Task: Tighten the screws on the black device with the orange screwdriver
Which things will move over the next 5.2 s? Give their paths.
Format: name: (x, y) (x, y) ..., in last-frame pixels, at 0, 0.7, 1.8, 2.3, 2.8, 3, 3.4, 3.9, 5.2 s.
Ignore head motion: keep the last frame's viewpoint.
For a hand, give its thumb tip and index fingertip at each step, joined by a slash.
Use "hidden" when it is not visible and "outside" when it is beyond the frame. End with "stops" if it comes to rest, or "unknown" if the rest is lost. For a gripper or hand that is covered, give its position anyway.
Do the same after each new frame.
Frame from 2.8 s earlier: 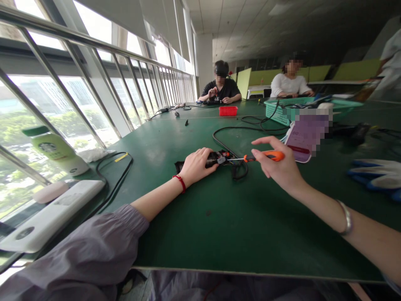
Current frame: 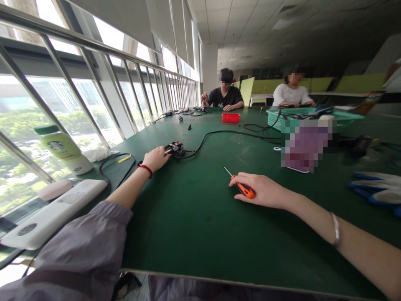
orange screwdriver: (241, 186) (240, 185) (251, 167) (245, 169) (244, 171) (243, 171) (243, 171) (241, 171) (236, 177)
black corded device: (167, 153) (145, 152) (213, 157) (209, 156) stops
left hand: (171, 155)/(166, 154) (150, 152)/(148, 145) (211, 163)/(213, 155) (188, 151)/(194, 144) (171, 155)/(180, 154) (171, 155)/(177, 157) (171, 155)/(173, 157) (188, 147)/(188, 147) (214, 159)/(217, 159)
right hand: (236, 199)/(231, 189) (236, 199)/(231, 189) (246, 174)/(244, 165) (241, 178)/(236, 165) (241, 181)/(235, 168) (242, 181)/(235, 169) (242, 181)/(234, 169) (239, 181)/(233, 170) (234, 188)/(227, 176)

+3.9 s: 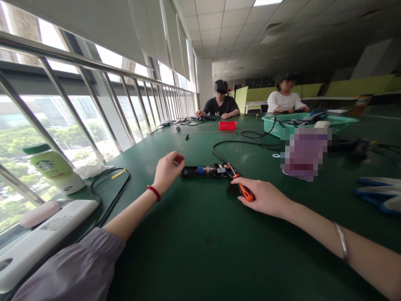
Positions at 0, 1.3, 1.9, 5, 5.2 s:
orange screwdriver: (241, 186) (236, 194) (238, 195) hidden (264, 163)
left hand: (183, 162)/(184, 162) (212, 173)/(214, 174) (213, 174)/(214, 174) (211, 181)/(208, 169) (211, 183)/(206, 171)
right hand: (240, 197)/(232, 184) (234, 207)/(226, 193) (235, 207)/(227, 193) unknown

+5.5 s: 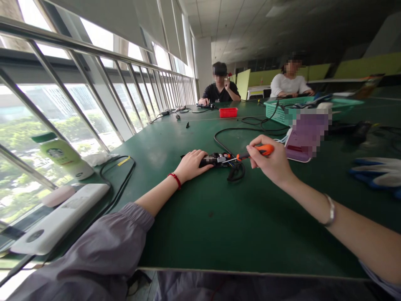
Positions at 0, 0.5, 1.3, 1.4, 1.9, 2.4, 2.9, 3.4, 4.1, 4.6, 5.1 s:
right hand: (246, 148)/(250, 152) (247, 148)/(251, 151) (244, 151)/(249, 155) (244, 152)/(249, 156) (246, 150)/(250, 155) (245, 149)/(249, 154) (244, 150)/(247, 155) (247, 148)/(250, 154) (246, 150)/(249, 156) (249, 146)/(246, 156) (249, 150)/(251, 143)

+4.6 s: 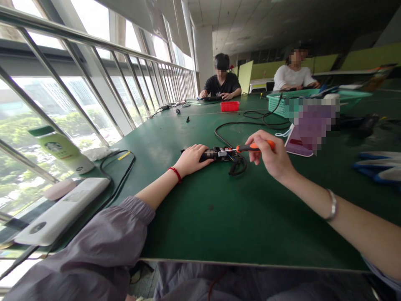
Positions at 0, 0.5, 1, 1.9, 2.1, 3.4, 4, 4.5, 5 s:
right hand: (252, 137)/(249, 148) (252, 141)/(254, 134) (256, 142)/(256, 130) (251, 144)/(251, 140) (251, 146)/(251, 135) (249, 149)/(250, 132) (247, 149)/(247, 142) (248, 148)/(251, 134) (246, 150)/(248, 138)

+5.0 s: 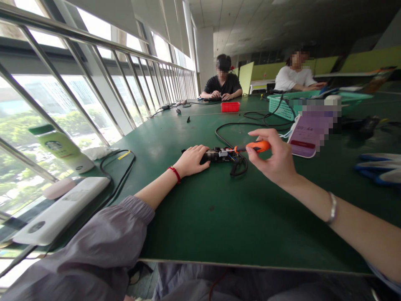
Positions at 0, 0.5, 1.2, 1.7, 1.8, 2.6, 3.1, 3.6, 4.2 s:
right hand: (248, 150)/(250, 138) (248, 150)/(249, 140) (247, 150)/(249, 137) (246, 150)/(248, 137) (246, 150)/(249, 137) (247, 152)/(248, 136) (248, 151)/(249, 137) (247, 149)/(251, 135) (249, 147)/(255, 127)

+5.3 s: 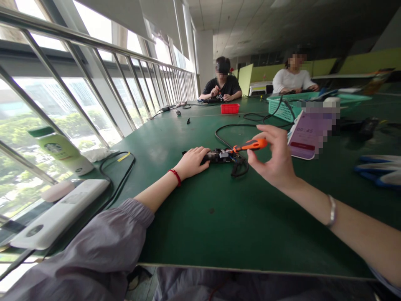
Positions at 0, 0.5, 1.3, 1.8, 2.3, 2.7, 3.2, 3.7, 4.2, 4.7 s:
left hand: (209, 162)/(212, 152) (209, 162)/(209, 152) (208, 161)/(208, 160) (207, 160)/(209, 161) (209, 157)/(209, 158) (208, 161)/(210, 158) (208, 159)/(210, 159) (209, 158)/(212, 155) (210, 162)/(216, 153) (211, 160)/(216, 152)
right hand: (248, 153)/(255, 129) (246, 153)/(249, 136) (245, 154)/(247, 140) (246, 154)/(248, 136) (246, 154)/(247, 137) (245, 154)/(247, 139) stops

